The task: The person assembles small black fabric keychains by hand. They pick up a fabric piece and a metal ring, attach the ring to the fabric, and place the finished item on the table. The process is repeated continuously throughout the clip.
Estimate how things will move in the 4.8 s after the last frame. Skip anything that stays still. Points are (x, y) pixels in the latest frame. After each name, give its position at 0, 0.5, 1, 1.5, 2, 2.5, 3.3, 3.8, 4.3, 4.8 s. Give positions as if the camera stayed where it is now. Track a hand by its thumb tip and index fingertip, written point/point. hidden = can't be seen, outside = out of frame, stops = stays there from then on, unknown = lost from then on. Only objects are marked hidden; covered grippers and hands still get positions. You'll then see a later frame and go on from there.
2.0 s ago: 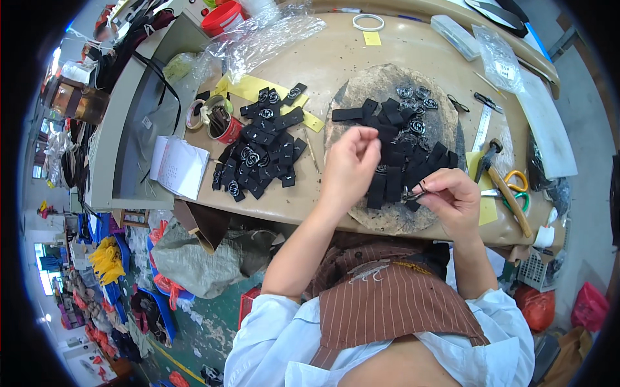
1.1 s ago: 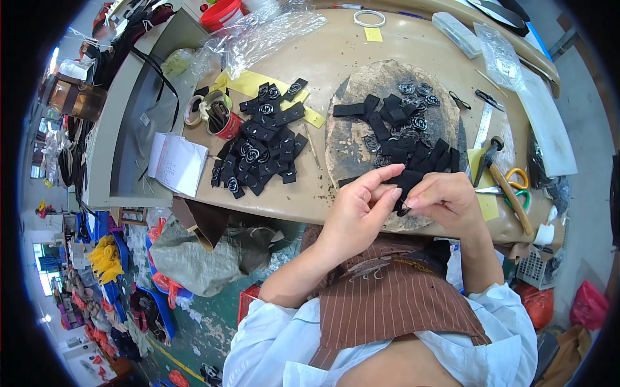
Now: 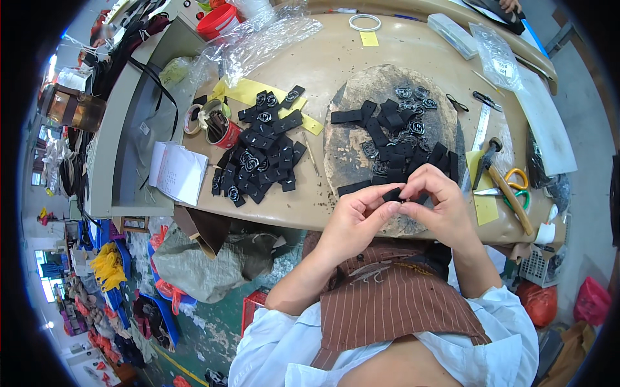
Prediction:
black fabric strip: (395, 195) (396, 199) (393, 198) (405, 200) (401, 198) (403, 184) (389, 195) (260, 143) hidden hidden
metal ring buckle: (403, 200) (398, 201) (399, 199) (406, 205) (402, 201) (403, 186) (387, 197) hidden hidden hidden
metal ring buckle: (428, 104) (428, 104) (428, 104) (428, 104) (428, 104) (428, 104) (428, 104) (427, 98) (382, 179) (382, 200)
left hand: (394, 207)/(399, 188) (382, 204)/(397, 189) (393, 211)/(396, 189) (391, 212)/(394, 193) (392, 210)/(392, 188) (395, 195)/(392, 178) (373, 192)/(382, 181) (273, 141)/(254, 132) (381, 188)/(381, 167) (388, 204)/(389, 184)
right hand: (404, 209)/(406, 196) (400, 207)/(406, 189) (404, 206)/(403, 196) (417, 202)/(407, 190) (411, 205)/(407, 187) (411, 194)/(410, 180) (394, 202)/(398, 194) (438, 102)/(432, 92) (402, 186)/(401, 167) (398, 209)/(399, 199)

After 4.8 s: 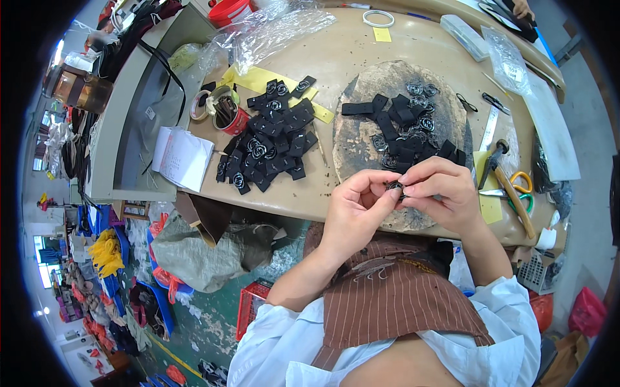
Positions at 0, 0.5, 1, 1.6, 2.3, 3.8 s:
black fabric strip: (356, 108) (356, 108) (356, 108) (362, 108) (406, 172) (409, 178)
metal ring buckle: (395, 190) (397, 207) (392, 216) (430, 200) (417, 198) (408, 179)
left hand: (397, 197)/(399, 177) (395, 226)/(395, 190) (391, 217)/(393, 198) (358, 112)/(361, 96) (400, 179)/(406, 159) (402, 191)/(401, 178)
right hand: (407, 202)/(410, 192) (409, 213)/(408, 197) (408, 225)/(405, 218) (433, 209)/(434, 194) (423, 206)/(428, 197) (418, 185)/(412, 174)

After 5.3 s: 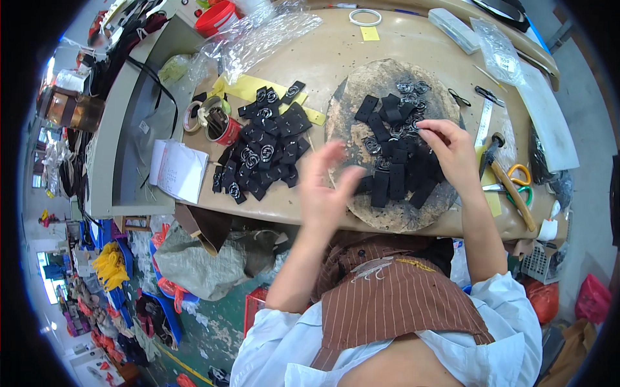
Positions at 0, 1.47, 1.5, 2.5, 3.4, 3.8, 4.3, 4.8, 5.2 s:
black fabric strip: (366, 108) (366, 108) (366, 108) (391, 160) (400, 190) (397, 190) (398, 180) (393, 183) (278, 141)
metal ring buckle: (416, 125) (391, 225) (391, 229) (413, 195) (399, 204) (398, 191) (400, 180) (392, 185) (284, 140)
left hand: (356, 170)/(337, 141) (386, 225)/(378, 186) (386, 227)/(379, 188) (389, 162)/(392, 142) (395, 207)/(399, 178) (392, 199)/(382, 169) (393, 187)/(393, 178) (383, 188)/(385, 179) (281, 143)/(277, 141)
right hand: (423, 137)/(420, 129) (401, 239)/(388, 213) (401, 241)/(389, 218) (417, 207)/(421, 189) (403, 208)/(409, 189) (406, 195)/(401, 179) (405, 186)/(404, 174) (397, 192)/(398, 179) (414, 133)/(419, 119)

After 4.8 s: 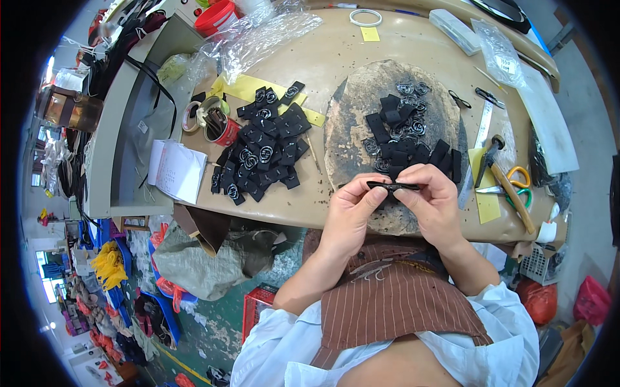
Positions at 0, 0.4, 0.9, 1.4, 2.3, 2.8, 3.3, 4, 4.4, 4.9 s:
black fabric strip: (393, 186) (278, 141) hidden hidden hidden hidden hidden hidden hidden hidden
metal ring buckle: (392, 187) (284, 140) hidden hidden hidden hidden hidden hidden hidden hidden
black fabric strip: hidden hidden hidden hidden (400, 116) (400, 116) (400, 116) (404, 116) (407, 163) (411, 181)
metal ring buckle: (418, 129) (420, 124) (420, 144) (392, 193) (391, 199) (395, 205) (395, 216) (456, 173) (420, 193) (413, 194)
left hand: (383, 190)/(386, 181) (281, 144)/(277, 141) (375, 168)/(377, 154) (390, 186)/(389, 175) (387, 195)/(379, 173) (393, 200)/(387, 179) (386, 210)/(387, 199) (408, 146)/(398, 133) (399, 152)/(406, 144) (402, 188)/(408, 168)
right hand: (398, 194)/(399, 181) (415, 135)/(420, 120) (425, 147)/(426, 138) (401, 215)/(400, 191) (398, 206)/(393, 184) (398, 213)/(405, 203) (402, 226)/(391, 200) (458, 182)/(461, 164) (426, 197)/(431, 183) (418, 196)/(421, 186)

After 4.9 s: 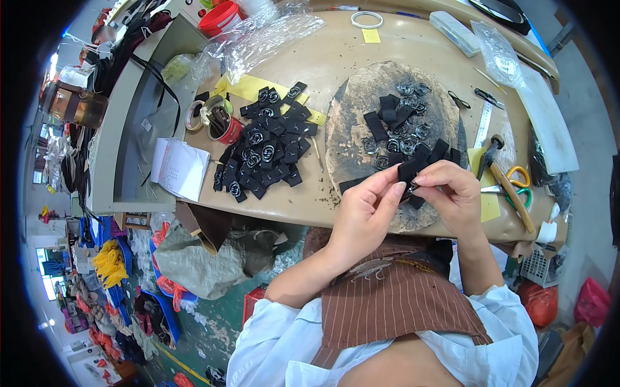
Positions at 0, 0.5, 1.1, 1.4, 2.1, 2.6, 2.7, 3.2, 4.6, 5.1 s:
black fabric strip: (409, 176) (403, 188) (391, 178) (393, 179) (392, 193) (346, 168) (295, 148) hidden hidden hidden
metal ring buckle: (411, 190) (404, 196) (393, 179) (394, 178) (392, 195) (351, 166) (297, 146) hidden hidden hidden
metal ring buckle: (421, 131) (421, 131) (421, 131) (421, 131) (421, 131) (421, 131) (426, 131) (398, 166) (393, 216) (396, 224)
left hand: (400, 185)/(406, 166) (394, 190)/(404, 175) (387, 183)/(382, 168) (390, 187)/(385, 173) (389, 202)/(387, 184) (346, 171)/(343, 163) (301, 154)/(295, 146) (399, 177)/(394, 154) (389, 214)/(377, 165) (391, 220)/(386, 178)
right hand: (417, 193)/(419, 183) (411, 199)/(412, 189) (401, 190)/(398, 167) (404, 188)/(400, 170) (401, 201)/(401, 188) (405, 162)/(406, 146) (425, 137)/(429, 123) (411, 159)/(412, 156) (410, 228)/(390, 207) (406, 232)/(397, 217)

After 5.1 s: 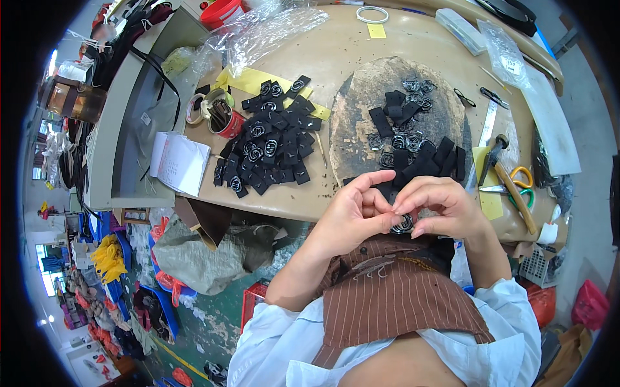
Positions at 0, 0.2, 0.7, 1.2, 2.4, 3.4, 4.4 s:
black fabric strip: (381, 122) (381, 122) (382, 123) (409, 159) (412, 175) (416, 189) (402, 193)
metal ring buckle: (402, 223) (402, 215) (437, 182) (425, 197) (423, 199) (416, 203) (409, 198)
left hand: (396, 218)/(391, 175) (399, 207)/(396, 173) (373, 126)/(387, 119) (396, 159)/(401, 142) (403, 187)/(399, 153) (407, 209)/(410, 182) (397, 197)/(402, 181)
right hand: (412, 231)/(403, 216) (411, 214)/(409, 207) (439, 187)/(441, 159) (430, 202)/(437, 188) (426, 208)/(433, 194) (421, 205)/(422, 195) (412, 202)/(411, 189)

